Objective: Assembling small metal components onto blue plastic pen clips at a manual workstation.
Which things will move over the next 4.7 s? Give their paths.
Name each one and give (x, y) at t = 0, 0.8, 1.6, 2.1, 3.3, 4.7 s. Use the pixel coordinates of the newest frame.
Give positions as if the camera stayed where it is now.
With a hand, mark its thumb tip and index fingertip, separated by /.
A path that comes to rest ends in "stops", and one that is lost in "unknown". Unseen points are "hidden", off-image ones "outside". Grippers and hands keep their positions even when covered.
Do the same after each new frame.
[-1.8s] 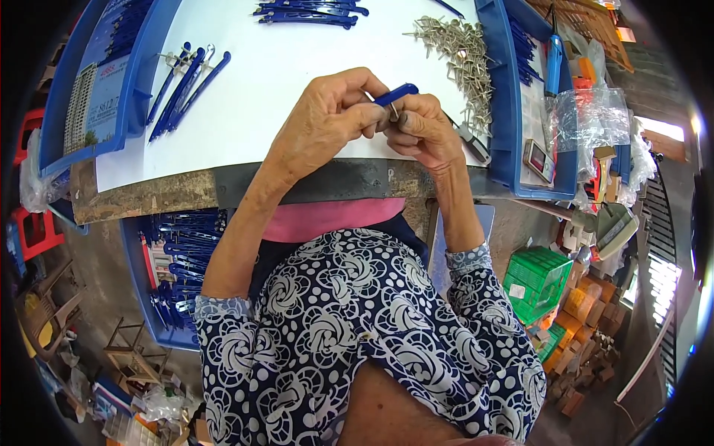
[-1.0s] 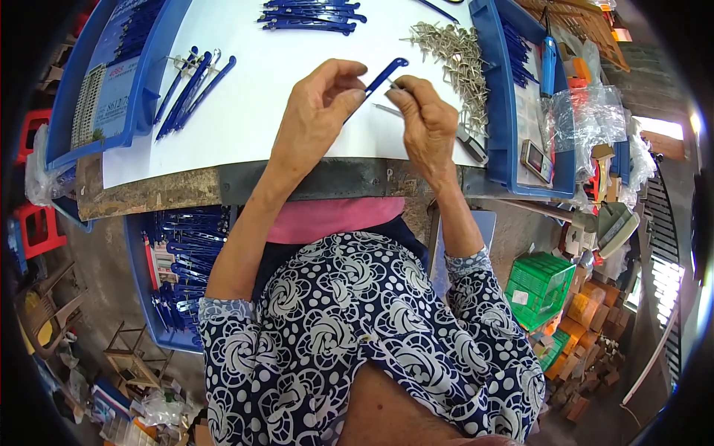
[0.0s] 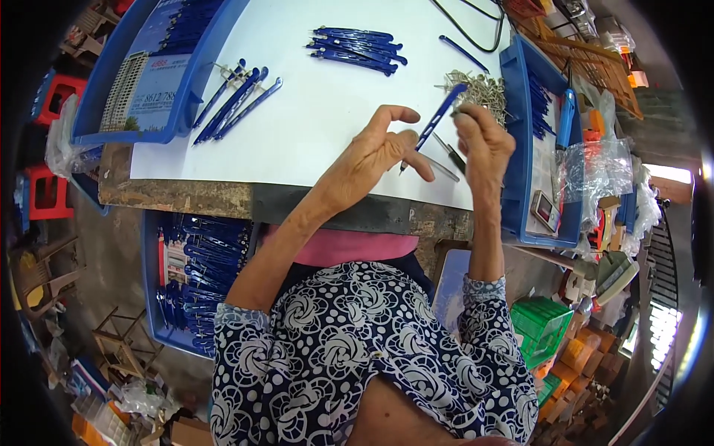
blue plastic clip with hooked end: (431, 126) (412, 129) (401, 168) (402, 147) (387, 145) (364, 153)
small metal pin with disc: (456, 111) (428, 150) (418, 138) (424, 134) (408, 145) (385, 160)
left hand: (415, 128)/(418, 115) (411, 106)/(407, 86) (424, 149)/(424, 95) (416, 141)/(421, 127) (399, 141)/(402, 137) (363, 128)/(381, 128)
right hand: (456, 122)/(451, 113) (427, 147)/(425, 139) (418, 145)/(419, 136) (428, 141)/(428, 136) (414, 146)/(404, 154) (380, 166)/(388, 160)

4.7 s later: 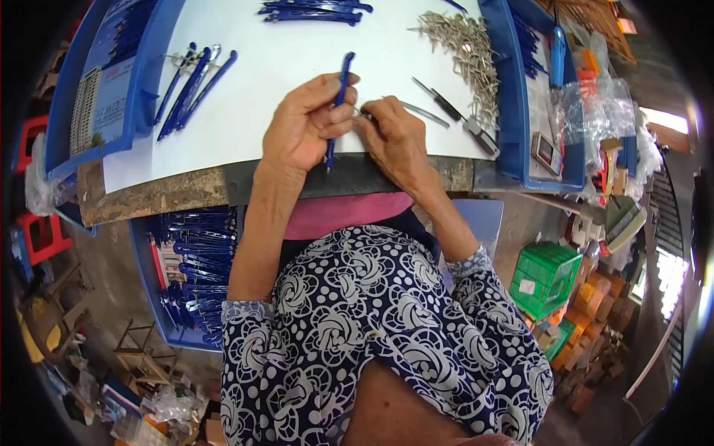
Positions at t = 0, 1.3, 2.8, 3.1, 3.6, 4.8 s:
blue plastic clip with hooked end: (337, 109) (340, 110) (343, 109) (345, 107) (339, 106) (357, 112)
small metal pin with disc: (364, 114) (362, 72) (362, 72) (362, 72) (362, 72) hidden
slim silver pointed tool: (423, 114) (407, 107) (371, 95) (367, 93) (354, 91) (376, 87)
left hand: (331, 82)/(352, 80) (334, 86)/(356, 84) (350, 83)/(357, 84) (352, 84)/(359, 83) (338, 80)/(347, 76) (363, 97)/(367, 98)
right hand: (359, 121)/(367, 113) (419, 119)/(423, 110) (370, 102)/(365, 96) (367, 98)/(364, 91) (353, 99)/(353, 86) (395, 98)/(391, 93)

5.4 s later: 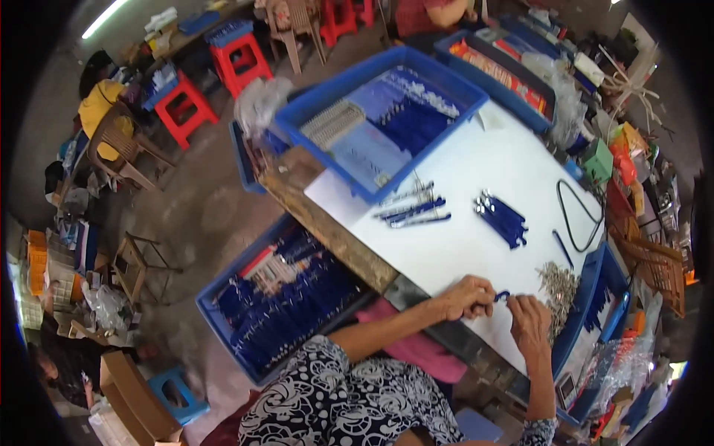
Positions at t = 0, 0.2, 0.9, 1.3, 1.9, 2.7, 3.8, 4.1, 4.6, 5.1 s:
blue plastic clip with hooked end: (483, 303) (483, 306) (485, 310) (482, 298) (494, 310) (506, 316) (483, 316) (481, 317) stops
slim silver pointed tool: (504, 303) (504, 304) (505, 307) (513, 309) (514, 320) (517, 335) (527, 331) (525, 328) (522, 321) (532, 304)
left hand: (493, 298)/(491, 301) (494, 300)/(492, 301) (493, 304)/(493, 306) (495, 291)/(495, 293) (504, 319)/(503, 310) (508, 328)/(515, 317) (494, 299)/(503, 309) (493, 299)/(500, 308) stops
right hand: (516, 312)/(513, 303) (513, 313)/(512, 309) (508, 312)/(513, 303) (515, 314)/(520, 307) (510, 331)/(515, 323) (516, 341)/(530, 328) (517, 317)/(516, 313) (514, 314)/(513, 310) (508, 309)/(507, 308) (517, 298)/(510, 303)

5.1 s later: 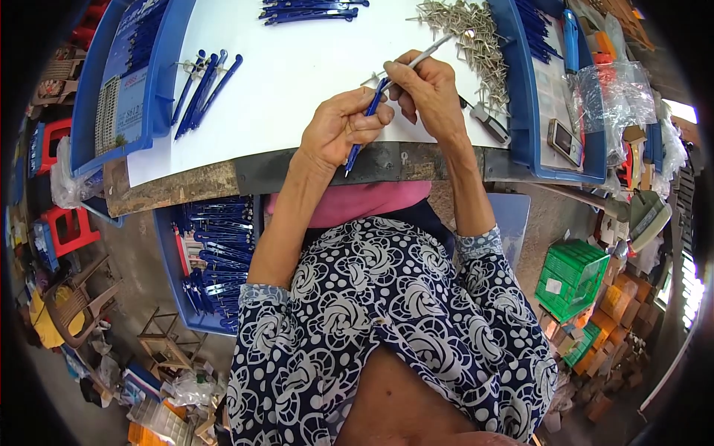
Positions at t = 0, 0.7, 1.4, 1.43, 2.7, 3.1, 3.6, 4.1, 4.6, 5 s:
blue plastic clip with hooked end: (365, 125) (361, 127) (364, 119) (364, 119) (365, 127) (362, 115) stops
slim silver pointed tool: (421, 58) (415, 60) (435, 85) (435, 85) (415, 72) (390, 136) (386, 134) (406, 128) (402, 120) (405, 121)
left hand: (364, 91)/(380, 97) (364, 95)/(380, 100) (357, 88)/(374, 90) (356, 88)/(373, 90) (363, 91)/(379, 96) (357, 85)/(371, 92) (344, 84)/(361, 87) (346, 84)/(362, 88) stops
right hand: (390, 65)/(389, 77) (389, 66)/(387, 79) (418, 74)/(409, 78) (420, 74)/(410, 78) (386, 77)/(386, 83) (372, 112)/(377, 96) (365, 115)/(372, 94) (407, 122)/(394, 104) (412, 120)/(392, 102) (407, 85)/(396, 65)

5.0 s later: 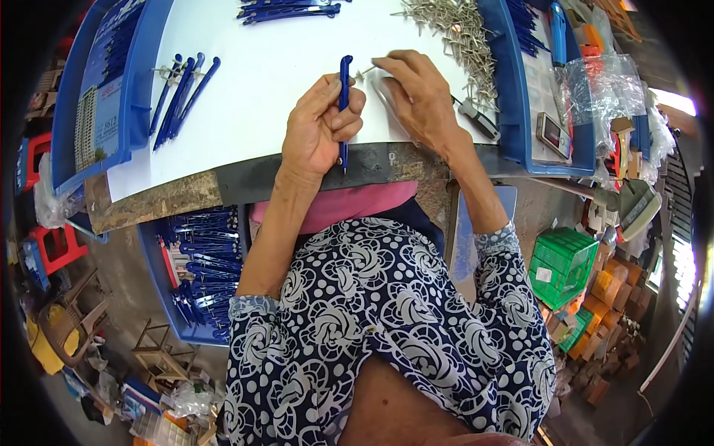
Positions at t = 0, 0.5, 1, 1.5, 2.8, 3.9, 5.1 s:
blue plastic clip with hooked end: (344, 111) (334, 109) (341, 111) (344, 110) (355, 99) (348, 95) (370, 96)
small metal pin with disc: (361, 75) (351, 67) (359, 84) (354, 88) (370, 89) (357, 82) (390, 102)
left hand: (333, 80)/(350, 82) (320, 79)/(334, 82) (328, 79)/(336, 87) (332, 82)/(344, 86) (369, 93)/(367, 90) (359, 88)/(358, 88) (384, 96)/(384, 95)
right hand: (394, 82)/(382, 62) (376, 76)/(365, 64) (372, 88)/(363, 80) (369, 94)/(365, 94) (387, 95)/(386, 87) (367, 89)/(371, 86) (392, 105)/(392, 96)

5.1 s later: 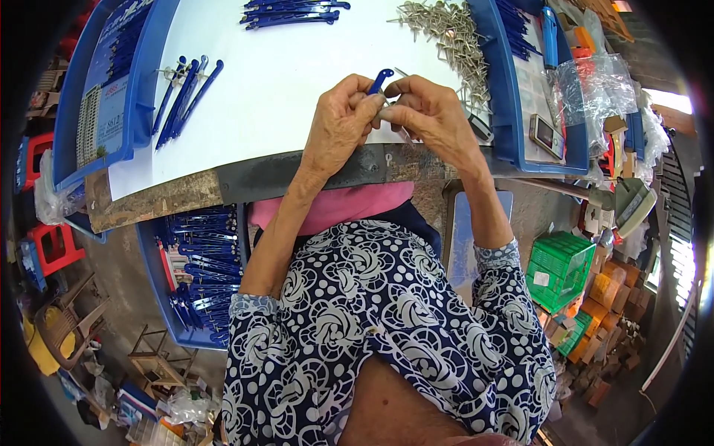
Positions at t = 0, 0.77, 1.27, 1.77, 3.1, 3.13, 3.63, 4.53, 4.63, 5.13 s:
blue plastic clip with hooked end: (367, 98) (363, 94) (366, 91) (363, 90) (369, 88) (368, 87) (362, 95) (375, 96) (382, 88) (385, 91)
small metal pin with disc: (386, 103) (380, 101) (381, 96) (382, 96) (383, 90) (382, 90) (391, 84) (407, 69) (409, 67) (400, 74)
left hand: (380, 98)/(381, 97) (375, 97)/(379, 100) (377, 94)/(379, 98) (376, 94)/(377, 96) (377, 89)/(383, 82) (376, 88)/(383, 79) (353, 77)/(374, 73) (359, 58)/(369, 36) (366, 63)/(378, 43) (363, 64)/(374, 38)
right hand: (388, 107)/(388, 99) (384, 104)/(376, 105) (381, 104)/(376, 104) (385, 98)/(377, 96) (392, 91)/(387, 94) (391, 93)/(385, 97) (396, 90)/(398, 88) (392, 107)/(390, 98) (411, 76)/(409, 70) (404, 89)/(396, 77)

